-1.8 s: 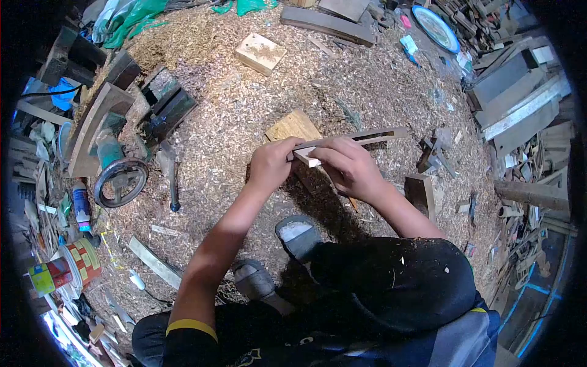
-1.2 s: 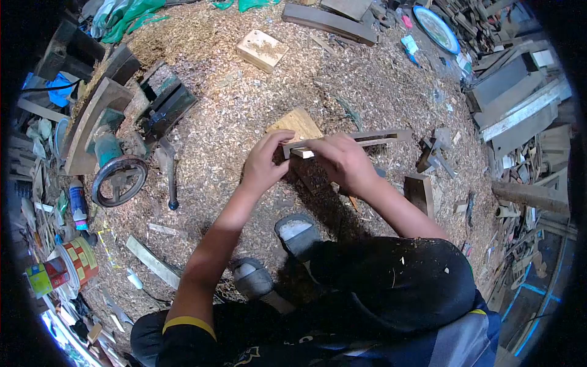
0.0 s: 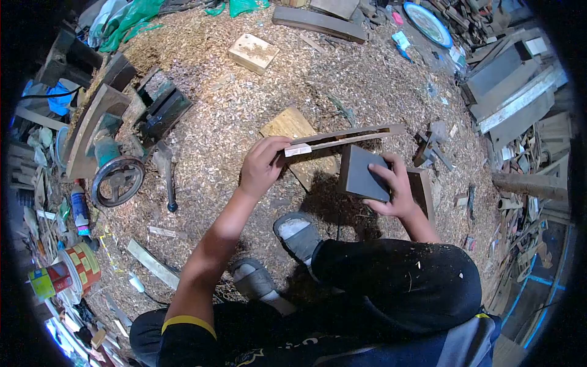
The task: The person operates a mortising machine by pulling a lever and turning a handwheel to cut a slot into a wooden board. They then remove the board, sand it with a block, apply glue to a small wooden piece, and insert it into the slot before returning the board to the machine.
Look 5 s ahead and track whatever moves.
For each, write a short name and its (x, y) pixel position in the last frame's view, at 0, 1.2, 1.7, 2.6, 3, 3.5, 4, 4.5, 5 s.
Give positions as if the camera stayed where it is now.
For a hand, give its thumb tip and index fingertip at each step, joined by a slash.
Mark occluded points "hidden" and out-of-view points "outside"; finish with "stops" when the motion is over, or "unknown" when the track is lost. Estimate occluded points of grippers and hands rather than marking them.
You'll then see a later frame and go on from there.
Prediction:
long slotted wooden board: (341, 139) (342, 142) (352, 139) (318, 147) (248, 143) (157, 108) (140, 89) (146, 47) (147, 41)
small thin wooden piece: (297, 150) (302, 151) (300, 150) (293, 190) stops
dark rectangular block: (365, 173) (340, 196) (320, 205) stops
left hand: (286, 153)/(287, 145) (287, 156)/(289, 146) (287, 163)/(289, 144) (269, 159)/(269, 143) (202, 180)/(203, 145) (108, 212)/(92, 160) (76, 177)/(72, 152) (78, 150)/(74, 118) (78, 154)/(79, 121)
right hand: (363, 199)/(369, 164) (347, 219)/(339, 182) (312, 164)/(305, 145) (325, 154)/(322, 132) (268, 145)/(254, 124) (175, 127)/(145, 98) (156, 105)/(128, 85) (152, 55)/(139, 42) (149, 45)/(139, 35)

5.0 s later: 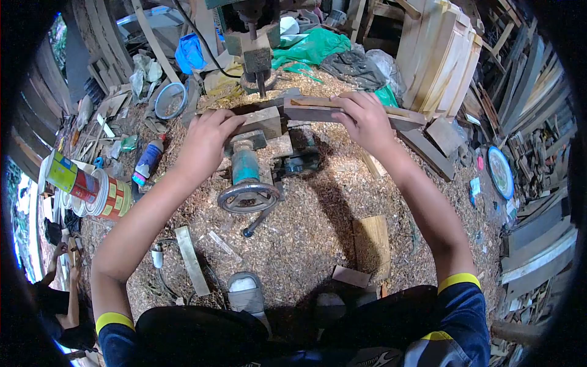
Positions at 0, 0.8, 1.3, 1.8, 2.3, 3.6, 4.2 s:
long slotted wooden board: (338, 111) (315, 108) (301, 108) (298, 108) (299, 108) (309, 108) (311, 109)
left hand: (218, 141)/(241, 118) (218, 138)/(242, 121) (231, 139)/(243, 121) (234, 136)/(248, 117) (234, 138)/(254, 114) (229, 130)/(248, 109) (229, 128)/(248, 111)
right hand: (337, 116)/(335, 101) (315, 109)/(311, 97) (307, 111)/(300, 99) (309, 108)/(296, 96) (305, 112)/(298, 99) (273, 216)/(279, 209) (277, 201)/(281, 191)

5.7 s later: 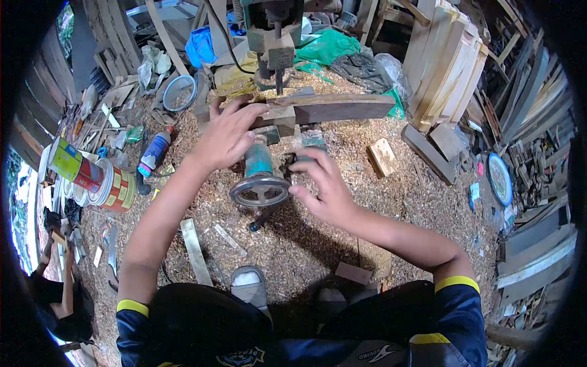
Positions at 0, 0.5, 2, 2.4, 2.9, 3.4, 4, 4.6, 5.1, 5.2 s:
long slotted wooden board: (323, 108) (321, 108) (319, 108) (317, 105) (355, 109) (357, 105) (325, 106) stops
right hand: (291, 188)/(296, 175) (273, 192)/(280, 178) (267, 193)/(268, 175) (312, 139)/(312, 121) (312, 111)/(303, 102) (314, 108)/(304, 102) (274, 199)/(277, 175) (278, 227)/(279, 181) (288, 238)/(279, 189) (288, 227)/(289, 179)

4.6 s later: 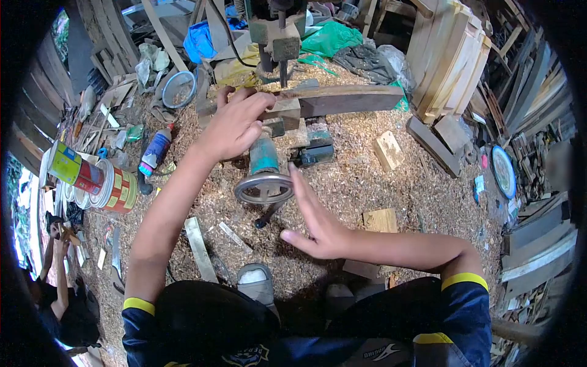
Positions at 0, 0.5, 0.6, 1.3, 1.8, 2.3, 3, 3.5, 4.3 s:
left hand: (259, 127)/(269, 102) (264, 122)/(270, 98) (264, 122)/(270, 98) (262, 118)/(270, 96) (257, 120)/(269, 97) (257, 117)/(271, 98) (260, 117)/(271, 96) (257, 181)/(251, 169) (235, 198)/(249, 182)
right hand: (286, 225)/(287, 178) (298, 237)/(288, 186) (297, 225)/(297, 175) (245, 182)/(243, 162) (255, 193)/(246, 167) (292, 221)/(282, 155) (286, 193)/(289, 183) (295, 193)/(287, 188) (281, 186)/(270, 168)

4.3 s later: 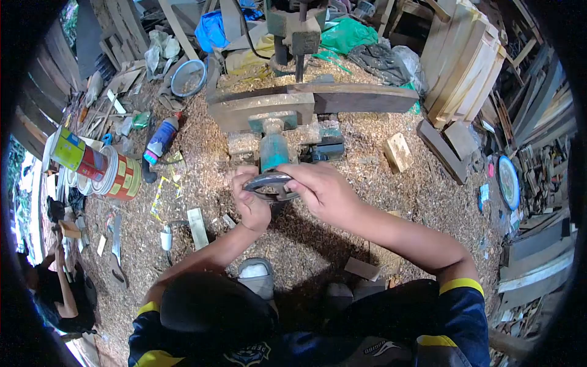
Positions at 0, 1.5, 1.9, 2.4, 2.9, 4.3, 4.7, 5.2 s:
metal handwheel: (271, 186) (275, 182) (282, 183) (276, 185) (273, 183) (277, 188) (282, 190) (284, 195)
left hand: (243, 193)/(258, 177) (249, 170)/(256, 180) (279, 178)/(273, 179) (254, 179)/(264, 179) (259, 173)/(262, 181) (198, 17)/(185, 33) (302, 156)/(285, 157) (295, 151)/(282, 156)
right hand: (291, 183)/(281, 165) (294, 183)/(286, 190) (304, 184)/(288, 190) (294, 181)/(285, 186) (287, 181)/(279, 179) (321, 184)/(310, 179) (437, 107)/(422, 105) (401, 128)/(386, 132)

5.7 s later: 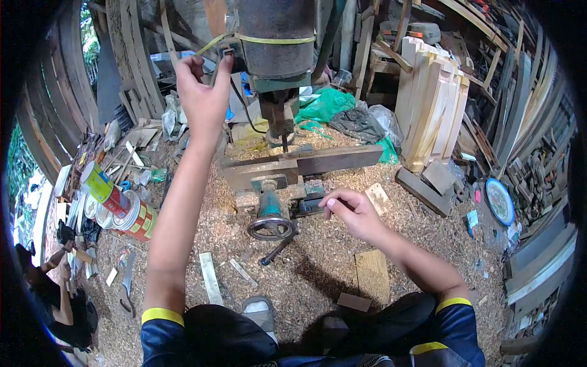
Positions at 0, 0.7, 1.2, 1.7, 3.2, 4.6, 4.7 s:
green machine lever: (330, 37) (330, 37) (330, 37) (332, 44) (334, 159) (329, 20) (329, 20)
left hand: (229, 61)/(205, 67) (228, 58)/(188, 66) (273, 183)/(263, 180) (288, 206)/(277, 211) (278, 219)/(269, 219) (233, 60)/(207, 63) (229, 64)/(203, 70)
right hand: (328, 203)/(321, 207) (320, 212)/(314, 215) outside unknown

